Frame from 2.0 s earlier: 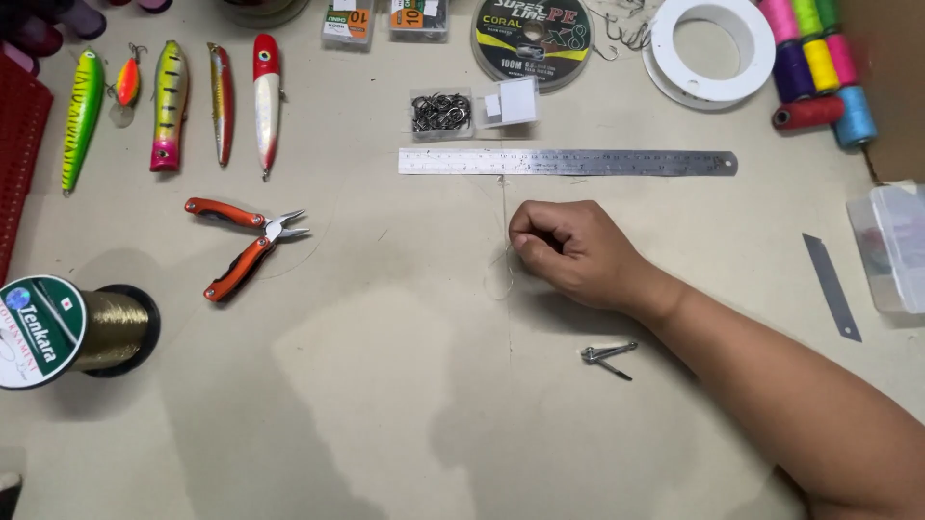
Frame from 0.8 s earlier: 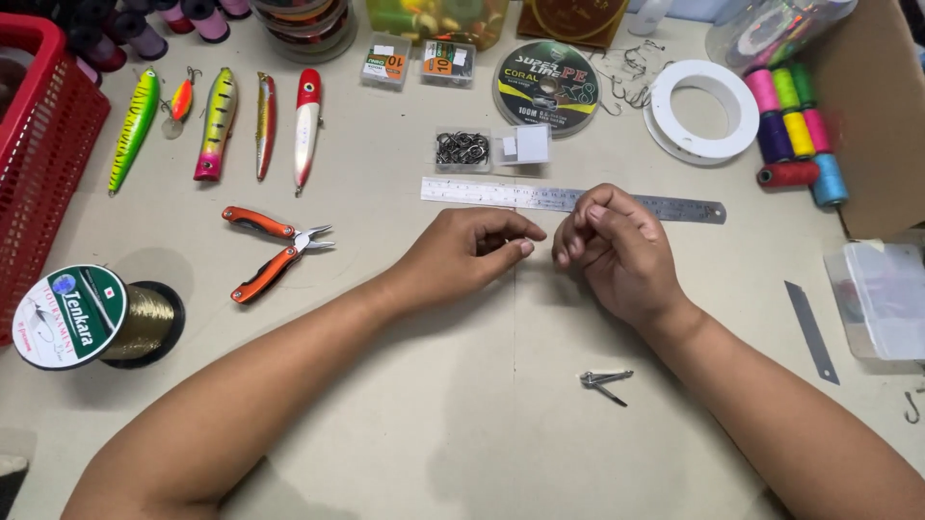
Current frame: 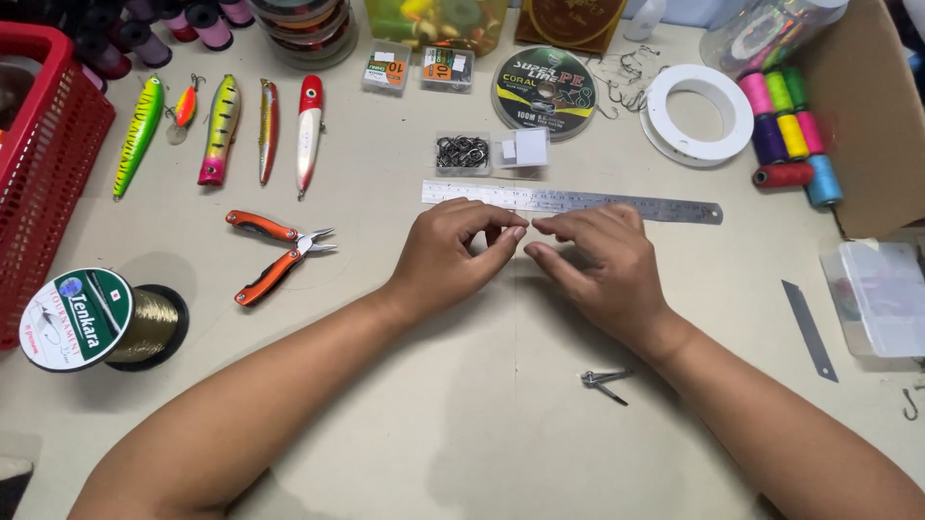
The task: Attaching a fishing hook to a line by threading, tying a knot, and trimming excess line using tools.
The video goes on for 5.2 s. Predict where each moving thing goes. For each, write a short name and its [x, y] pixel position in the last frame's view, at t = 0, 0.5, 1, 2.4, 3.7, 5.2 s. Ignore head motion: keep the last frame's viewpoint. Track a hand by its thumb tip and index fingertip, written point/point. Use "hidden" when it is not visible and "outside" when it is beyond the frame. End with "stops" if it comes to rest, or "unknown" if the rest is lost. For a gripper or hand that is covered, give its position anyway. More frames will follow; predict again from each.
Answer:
metal nail clipper: [603, 381] [603, 381] [603, 381] [603, 381] [594, 226] [573, 250]
thin fishing line: [526, 228] [534, 227] [530, 233] [527, 242] [524, 229] [534, 250]
left hand: [517, 229]/[525, 221] [513, 226]/[521, 220] [515, 238]/[521, 229] [514, 245]/[517, 248] [508, 234]/[515, 230] [520, 249]/[527, 246]
right hand: [533, 243]/[537, 223] [553, 232]/[544, 230] [558, 217]/[551, 205] [607, 208]/[608, 175] [580, 243]/[596, 205] [555, 266]/[575, 238]

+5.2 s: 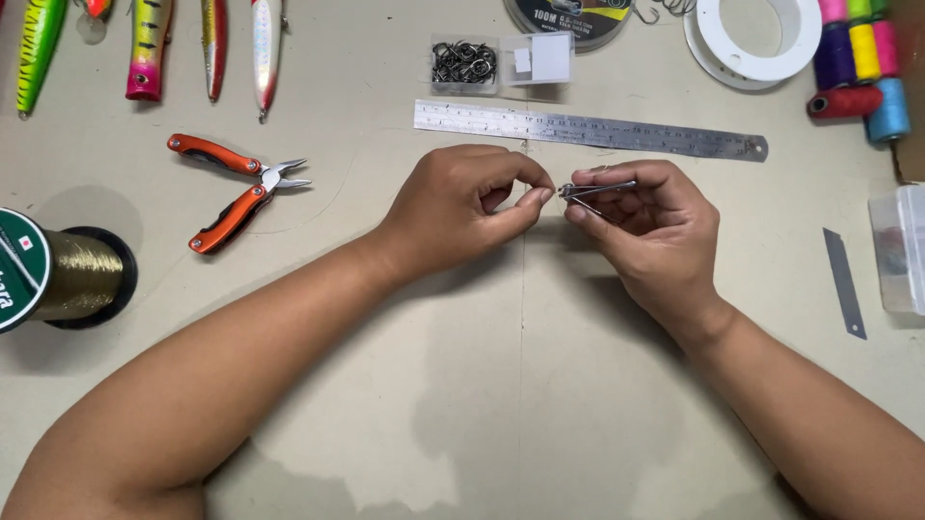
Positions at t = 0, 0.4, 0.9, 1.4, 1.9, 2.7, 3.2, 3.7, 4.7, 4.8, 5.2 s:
metal nail clipper: [591, 191] [591, 195] [592, 201] [640, 176] [711, 240] stops
thin fishing line: [555, 192] [554, 193] [554, 195] [553, 195] [551, 191] [528, 238] [538, 267] [532, 196] [534, 190] [533, 190] [528, 177]
small dark fishing hook: hidden hidden hidden hidden hidden hidden hidden hidden [479, 36] [485, 35] [511, 116]
left hand: [538, 190]/[547, 186] [538, 192]/[546, 189] [537, 193]/[546, 189] [538, 193]/[545, 190] [534, 193]/[536, 195] [515, 243]/[512, 245] [456, 130]/[458, 105] [471, 42]/[474, 57] [467, 32]/[474, 36] [478, 28]/[467, 42] [503, 128]/[506, 115]
right hand: [577, 211]/[604, 176] [571, 214]/[598, 183] [570, 216]/[598, 193] [615, 197]/[646, 153] [704, 211]/[709, 174] [646, 169]/[642, 200] [575, 161]/[589, 182] [542, 183]/[525, 154] [546, 175]/[535, 171] [546, 175]/[536, 165] [541, 176]/[529, 163]

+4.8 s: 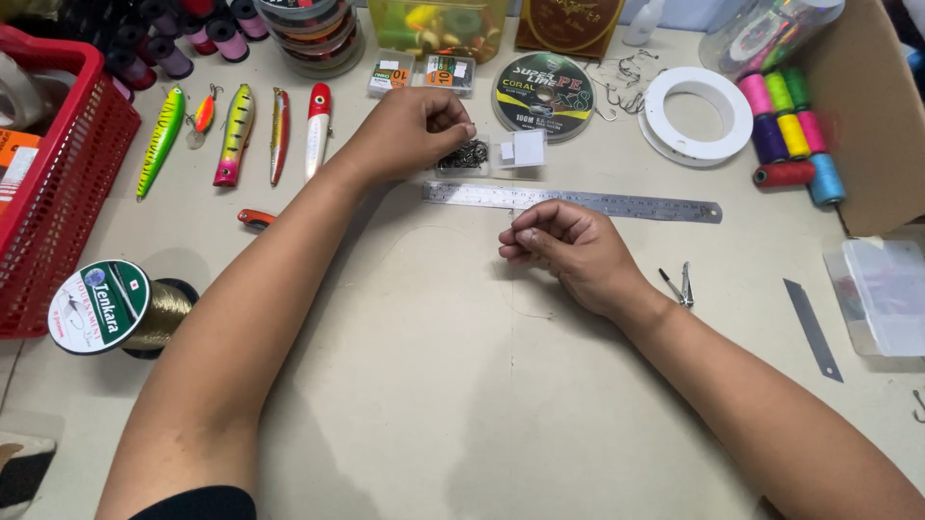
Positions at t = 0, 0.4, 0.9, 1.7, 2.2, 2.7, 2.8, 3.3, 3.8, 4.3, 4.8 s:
thin fishing line: [513, 246] [511, 237] [514, 237] [503, 248] [484, 257] [482, 259] [482, 260] [496, 239] [513, 231] stops
small dark fishing hook: [474, 136] [490, 190] [507, 240] [515, 230] [509, 219] [500, 214] [500, 214] [505, 227] [515, 232] stops
left hand: [469, 131]/[461, 141] [484, 199]/[486, 190] [495, 246]/[503, 235] [503, 233]/[512, 223] [485, 225]/[493, 218] [481, 222]/[486, 215] [481, 223]/[486, 216] [490, 230]/[496, 222] [493, 233]/[500, 226] stops
right hand: [524, 234]/[516, 227] [522, 236]/[512, 226] [531, 227]/[522, 215] [532, 225]/[528, 214] [527, 226]/[526, 210] [521, 234]/[525, 195] [522, 234]/[525, 196] [517, 237]/[516, 218] [535, 222]/[531, 211] [567, 205]/[551, 200] [537, 230]/[536, 207]

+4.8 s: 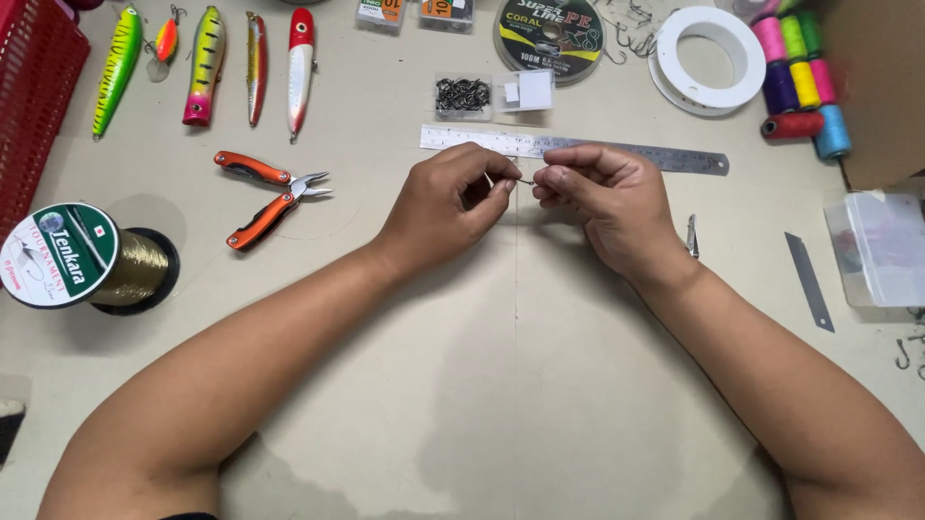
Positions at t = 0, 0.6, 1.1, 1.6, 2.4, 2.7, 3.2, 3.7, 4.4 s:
thin fishing line: [528, 179] [527, 178] [527, 182] [522, 185] [521, 166] [520, 174] [517, 197] [518, 211] [517, 206]
small dark fishing hook: [525, 182] [524, 185] [524, 185] [517, 184] [513, 166] [518, 174] [517, 197] [517, 213] [517, 206]
left hand: [503, 183]/[514, 174] [506, 187]/[516, 177] [507, 188]/[515, 180] [505, 187]/[512, 180] [495, 171]/[503, 162] [499, 176]/[508, 166] [508, 192]/[545, 154] [517, 214]/[522, 200] [505, 204]/[503, 200]
right hand: [551, 176]/[549, 152] [546, 176]/[542, 168] [540, 181]/[539, 171] [538, 191]/[533, 176] [542, 185]/[545, 162] [536, 185]/[532, 175] [530, 198]/[528, 203] [522, 215]/[518, 219] [528, 209]/[521, 211]

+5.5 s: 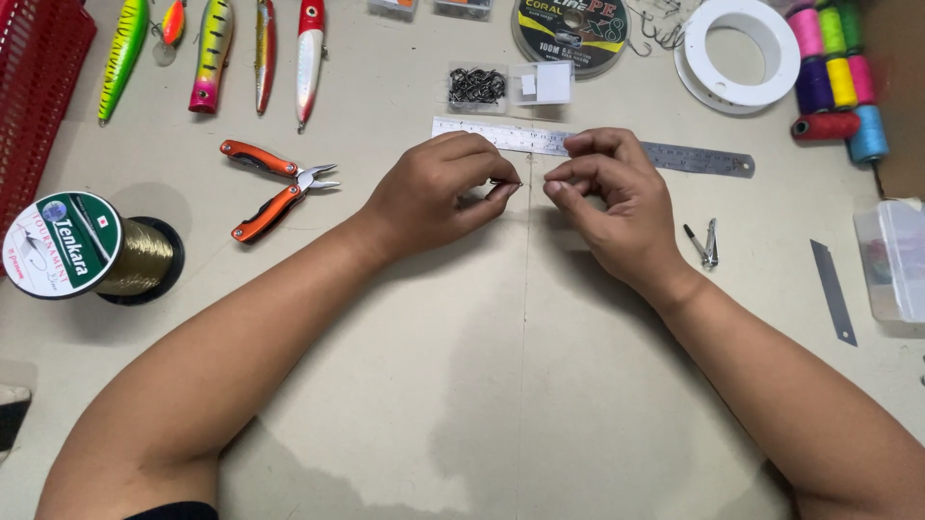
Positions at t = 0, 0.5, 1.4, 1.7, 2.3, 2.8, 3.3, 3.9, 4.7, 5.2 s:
small dark fishing hook: [516, 183] [516, 182] [526, 191] [524, 189] [521, 186] [523, 188] [531, 203] [529, 201] [528, 186] [521, 171]
left hand: [510, 185]/[516, 180] [510, 183]/[515, 177] [514, 189]/[519, 186] [512, 186]/[518, 182] [511, 182]/[516, 182] [514, 187]/[515, 186] [524, 202]/[522, 202] [525, 204]/[529, 194] [517, 185]/[521, 180] [506, 168]/[511, 166]
right hand: [554, 185]/[553, 175] [585, 171]/[584, 173] [551, 192]/[547, 170] [546, 198]/[549, 180] [552, 191]/[555, 191] [559, 190]/[553, 184] [539, 202]/[542, 201] [540, 201]/[546, 202] [567, 177]/[559, 167] [546, 191]/[542, 181]

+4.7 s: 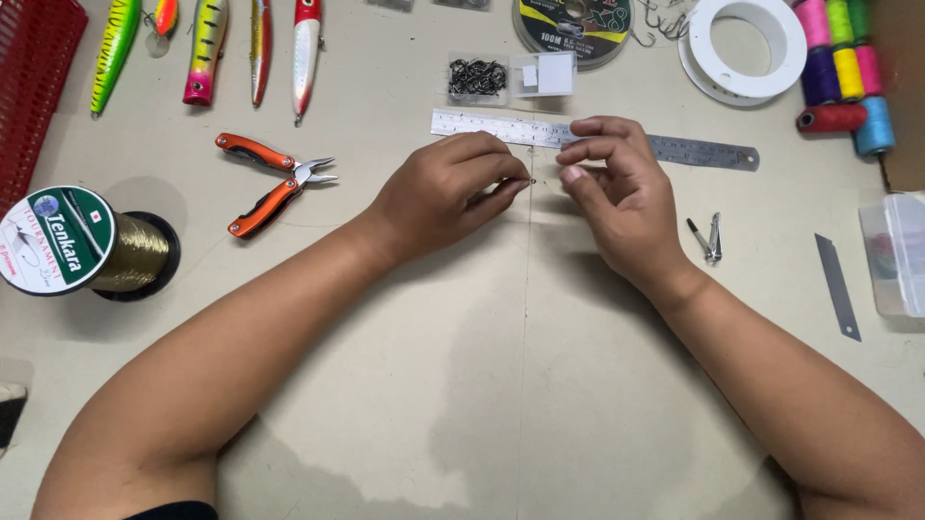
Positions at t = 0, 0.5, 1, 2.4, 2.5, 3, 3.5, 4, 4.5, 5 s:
thin fishing line: [545, 178] [531, 170] [535, 167] [540, 209] [539, 209] [538, 204] [533, 173] [526, 188] [529, 192] [542, 201]
small dark fishing hook: [529, 181] [522, 166] [520, 164] [539, 214] [539, 214] [537, 209] [521, 172] [525, 185] [526, 182] [541, 208]
left hand: [518, 180]/[522, 175] [507, 162]/[512, 160] [506, 164]/[511, 159] [525, 213]/[527, 208] [526, 214]/[528, 209] [523, 204]/[532, 201] [509, 176]/[522, 168] [517, 187]/[529, 179] [510, 181]/[516, 180] [531, 200]/[522, 205]
right hand: [569, 171]/[561, 161] [547, 186]/[543, 176] [557, 174]/[558, 149] [543, 187]/[547, 184] [542, 189]/[546, 184] [542, 188]/[544, 191] [565, 177]/[558, 167] [528, 192]/[531, 178] [533, 196]/[537, 195] [549, 175]/[552, 179]

